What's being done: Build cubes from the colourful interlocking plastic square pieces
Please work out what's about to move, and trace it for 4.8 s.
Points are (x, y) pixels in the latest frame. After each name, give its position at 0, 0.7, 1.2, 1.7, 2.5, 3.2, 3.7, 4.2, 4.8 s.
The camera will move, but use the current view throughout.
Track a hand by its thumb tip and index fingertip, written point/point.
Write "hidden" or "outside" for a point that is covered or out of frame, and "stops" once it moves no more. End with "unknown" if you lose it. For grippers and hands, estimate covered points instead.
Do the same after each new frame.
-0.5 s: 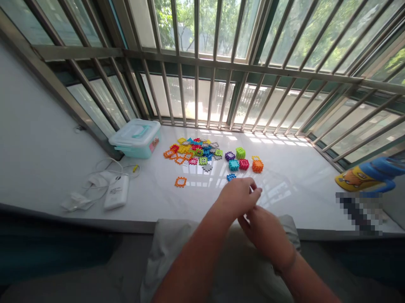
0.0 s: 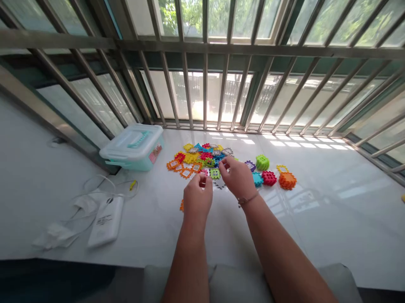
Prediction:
lime green square piece: (215, 173) (215, 171) (215, 173) (210, 172) (226, 173) (231, 169) (250, 159) (264, 156) (263, 157)
left hand: (209, 174)/(210, 178) (211, 178)/(211, 180) (211, 175)/(209, 175) (206, 167)/(212, 168) (231, 174)/(229, 173) (230, 170)/(224, 165) (229, 167)/(221, 164) (228, 169)/(223, 172) (228, 169)/(225, 174)
right hand: (220, 163)/(221, 166) (213, 179)/(213, 174) (212, 176)/(215, 174) (208, 178)/(210, 165) (230, 180)/(228, 173) (231, 178)/(234, 169) (246, 167)/(252, 159) (263, 161)/(270, 153) (261, 162)/(266, 154)

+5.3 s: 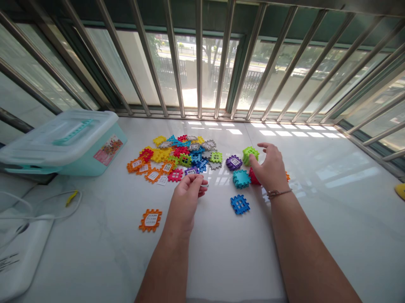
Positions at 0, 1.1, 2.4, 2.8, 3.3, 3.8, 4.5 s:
orange square piece with white card: (151, 221) (176, 190) hidden (177, 184) stops
left hand: (204, 174)/(202, 177) (186, 189)/(181, 189) (198, 183)/(196, 181) (208, 189)/(203, 180) (200, 184)/(201, 178) (198, 180)/(194, 174) (202, 184)/(199, 177)
right hand: (251, 156)/(257, 146) (204, 193)/(200, 187) (203, 195)/(204, 194) (201, 195)/(202, 192) (200, 193)/(195, 187) (200, 192)/(198, 181) (202, 192)/(196, 179)

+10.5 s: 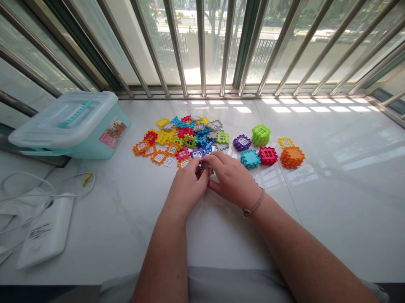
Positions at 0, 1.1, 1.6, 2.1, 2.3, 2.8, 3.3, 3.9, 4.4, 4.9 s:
grey square piece: (206, 167) (209, 163) (209, 162) (212, 160) (215, 157) (219, 154) (205, 161) (208, 161) (211, 167) (207, 166)
right hand: (209, 176)/(202, 165) (209, 171)/(205, 157) (209, 171)/(207, 156) (211, 169)/(209, 155) (212, 166)/(212, 151) (215, 162)/(218, 147) (209, 173)/(205, 153) (210, 171)/(206, 153) (207, 173)/(198, 160) (207, 175)/(197, 163)

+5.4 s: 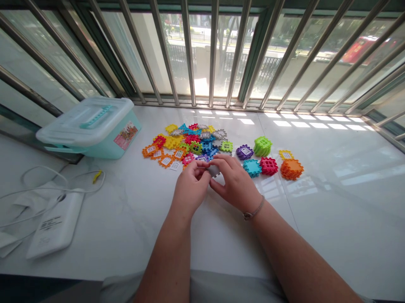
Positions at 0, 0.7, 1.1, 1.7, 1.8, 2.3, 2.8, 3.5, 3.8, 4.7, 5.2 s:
left hand: (211, 174)/(210, 167) (214, 172)/(213, 173) (215, 174)/(214, 174) (215, 173)/(214, 175) (214, 173)/(214, 175) (215, 175)/(215, 176) (217, 175)/(217, 176) (217, 179)/(219, 182) (218, 174)/(218, 178) (220, 179)/(221, 181) (218, 181)/(219, 184)

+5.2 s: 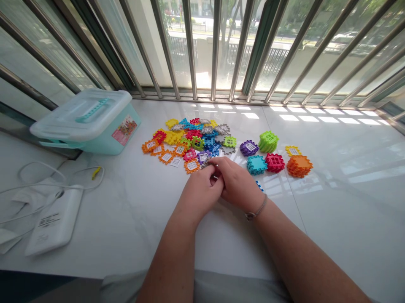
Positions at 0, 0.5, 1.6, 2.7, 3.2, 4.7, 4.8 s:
left hand: (221, 178)/(222, 181) (221, 176)/(221, 181) (221, 169)/(222, 172) (220, 171)/(221, 173) (220, 174)/(222, 177) (216, 166)/(215, 157) (214, 165)/(211, 154)
right hand: (214, 177)/(208, 165) (217, 179)/(208, 166) (218, 174)/(214, 163) (219, 176)/(213, 164) (216, 177)/(212, 166) (217, 168)/(222, 156) (215, 169)/(222, 155)

